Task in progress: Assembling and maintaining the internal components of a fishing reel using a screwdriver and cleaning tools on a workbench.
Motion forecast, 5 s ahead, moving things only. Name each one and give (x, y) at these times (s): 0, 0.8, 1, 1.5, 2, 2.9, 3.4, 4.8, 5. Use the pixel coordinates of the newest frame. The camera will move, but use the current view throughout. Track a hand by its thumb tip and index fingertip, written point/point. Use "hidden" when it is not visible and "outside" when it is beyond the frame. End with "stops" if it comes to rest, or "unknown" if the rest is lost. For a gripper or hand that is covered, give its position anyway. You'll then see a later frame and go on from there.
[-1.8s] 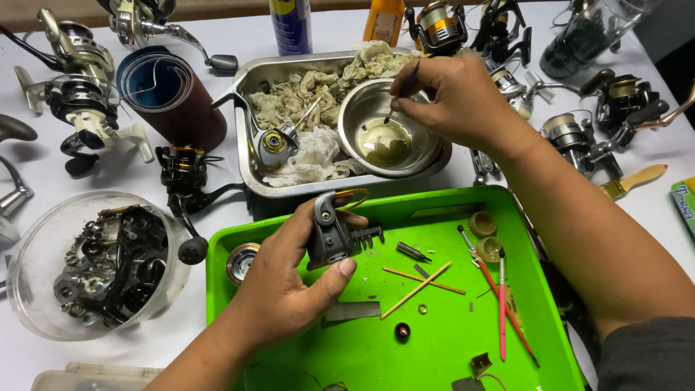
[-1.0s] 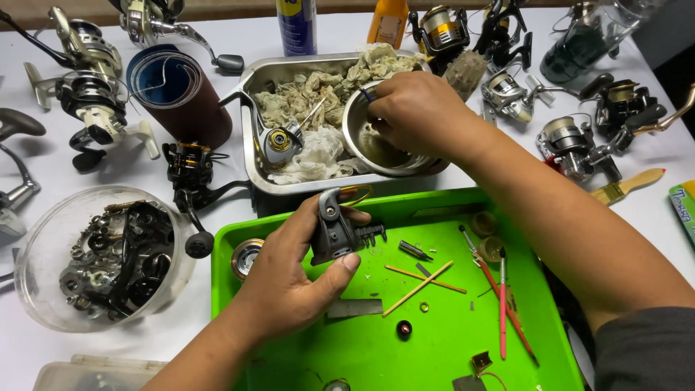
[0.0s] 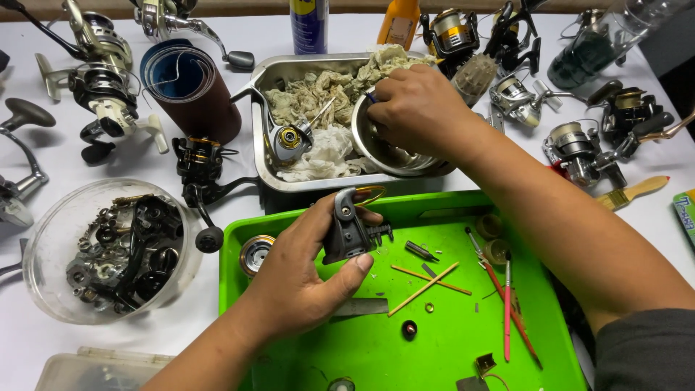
grey reel rotor with gold bail: (346, 227) (334, 214) (340, 218) (347, 220) (355, 229) (365, 244) (363, 242) (360, 229) (357, 233)
thin blue brush: (370, 98) (390, 127) stops
small gold side cover: (485, 363) (485, 363) (485, 363) (485, 363) (462, 327) (395, 227) (379, 229) (371, 247) (368, 250)
left hand: (365, 259)/(372, 215) (356, 241)/(351, 183) (363, 244)/(358, 187) (368, 247)/(362, 207) (375, 258)/(375, 206) (386, 273)/(392, 218) (387, 270)/(381, 223) (377, 265)/(365, 192) (372, 268)/(372, 191)
right hand: (380, 121)/(389, 119) (425, 150)/(426, 151) (430, 266)/(436, 260) (432, 285)/(417, 274) (486, 377)/(462, 362) (397, 237)/(403, 221) (390, 241)/(390, 240) (383, 269)/(376, 265) (382, 275)/(374, 270)

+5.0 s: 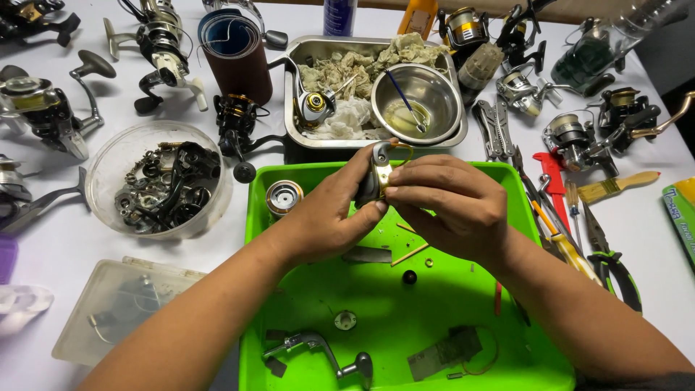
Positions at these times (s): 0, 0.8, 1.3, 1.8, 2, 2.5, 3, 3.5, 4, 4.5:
grey reel rotor with gold bail: (372, 177) (376, 180) (377, 180) (376, 174) (376, 173) (377, 176) (382, 187) (375, 204) (374, 211) (378, 212)
small gold side cover: (383, 178) (384, 182) (384, 181) (382, 178) (382, 177) (383, 178) (391, 190) (391, 202) hidden hidden
left hand: (384, 205)/(387, 144) (393, 198)/(397, 170) (392, 199)/(399, 161) (391, 195)/(397, 163) (390, 195)/(396, 164) (392, 195)/(396, 162) (398, 208)/(399, 175) (399, 216)/(406, 203) (395, 226)/(395, 216) (395, 219)/(405, 210)
right hand: (393, 200)/(387, 195) (416, 183)/(409, 157) (443, 185)/(451, 169) (419, 237)/(432, 237) (412, 249)/(426, 243) (425, 216)/(427, 211) (401, 192)/(397, 177) (401, 206)/(393, 177) (397, 216)/(388, 164) (395, 218)/(384, 171)

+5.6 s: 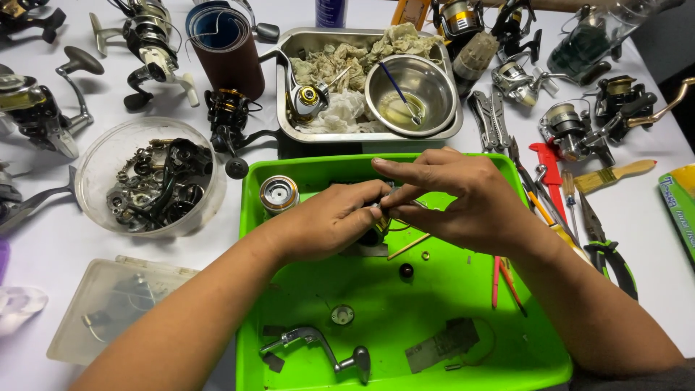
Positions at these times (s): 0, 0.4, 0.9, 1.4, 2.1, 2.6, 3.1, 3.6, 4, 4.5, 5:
grey reel rotor with gold bail: (376, 215) (375, 215) (376, 213) (377, 212) (374, 205) (376, 204) (375, 206) (374, 205) (376, 195) stops
small gold side cover: (381, 223) (381, 223) (382, 222) (384, 221) hidden hidden hidden (377, 207) (373, 198) stops
yellow and white screwdriver: (555, 226) (555, 226) (555, 226) (555, 226) (555, 226) (555, 226) (555, 226) (555, 226) (555, 226) (555, 226) (658, 234)
left hand: (378, 212)/(390, 214) (379, 212)/(387, 215) (381, 210)/(390, 214) (382, 212)/(394, 211) (385, 215)/(384, 215) (379, 214)/(384, 205) (378, 219)/(379, 216) (376, 216)/(376, 214) (374, 199)/(378, 199) (371, 195)/(377, 200) (375, 199)/(379, 202)
right hand: (389, 211)/(377, 161) (393, 213)/(377, 174) (389, 212)/(380, 152) (392, 211)/(385, 141) (393, 218)/(384, 146) (432, 146)/(435, 99) (351, 117)/(353, 110) (340, 115)/(352, 117) (492, 97)/(499, 52) (588, 265)/(592, 225) (605, 240)/(633, 205)

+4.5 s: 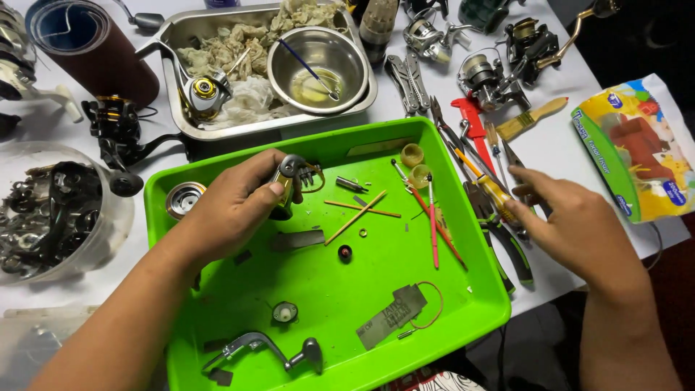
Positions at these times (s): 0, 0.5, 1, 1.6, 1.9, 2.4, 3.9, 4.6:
yellow and white screwdriver: (494, 193) (517, 174) (448, 31) hidden hidden hidden hidden (94, 127)
left hand: (281, 184)/(294, 187) (284, 188)/(295, 189) (277, 192)/(299, 190) (269, 192)/(297, 191) (273, 193)/(296, 192) (271, 192)/(295, 193) (303, 205)/(294, 189) (305, 202)/(298, 184)
right hand: (513, 209)/(512, 170) (524, 183)/(543, 144) (611, 40)/outside (375, 83)/outside (355, 94)/outside (347, 107)/outside (335, 129)/(355, 40) (321, 115)/(340, 42)

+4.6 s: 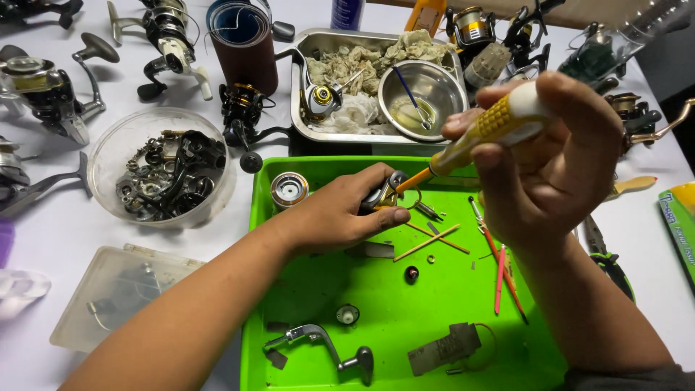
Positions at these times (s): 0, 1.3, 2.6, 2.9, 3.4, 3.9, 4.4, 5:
yellow and white screwdriver: (483, 133) (490, 124) (485, 123) (487, 122) (495, 135) (493, 133) (499, 135) (499, 140)
left hand: (406, 217)/(394, 199) (406, 210)/(396, 189) stops
right hand: (486, 147)/(547, 93) (504, 133)/(560, 71) (490, 135)/(560, 58) (500, 136)/(561, 63) (474, 167)/(573, 105) (488, 153)/(557, 71) (486, 161)/(553, 85) (474, 167)/(572, 114)

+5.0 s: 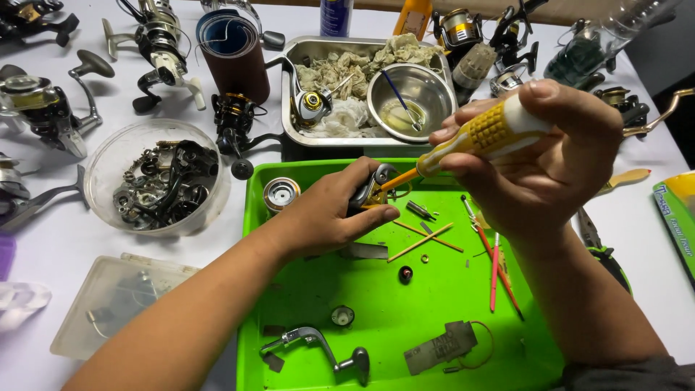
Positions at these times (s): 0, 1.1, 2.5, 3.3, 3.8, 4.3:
grey reel rotor with gold bail: (371, 188) (372, 185) (359, 174) (361, 172) (356, 167) (354, 170)
small gold side cover: (375, 192) (375, 187) (363, 177) (364, 175) (357, 177) (355, 184)
yellow and white screwdriver: (472, 138) (673, 120) hidden (549, 208) stops
crumpled stained rag: (403, 50) (403, 50) (401, 45) (390, 95) (375, 164) (372, 165)
left hand: (396, 213)/(389, 186) (394, 207)/(386, 184) (385, 192)/(372, 179) (386, 194)/(375, 167) (379, 193)/(369, 157) (386, 211)/(365, 155)
right hand: (452, 165)/(539, 111) outside/(664, 105) (418, 62)/(411, 58) unknown

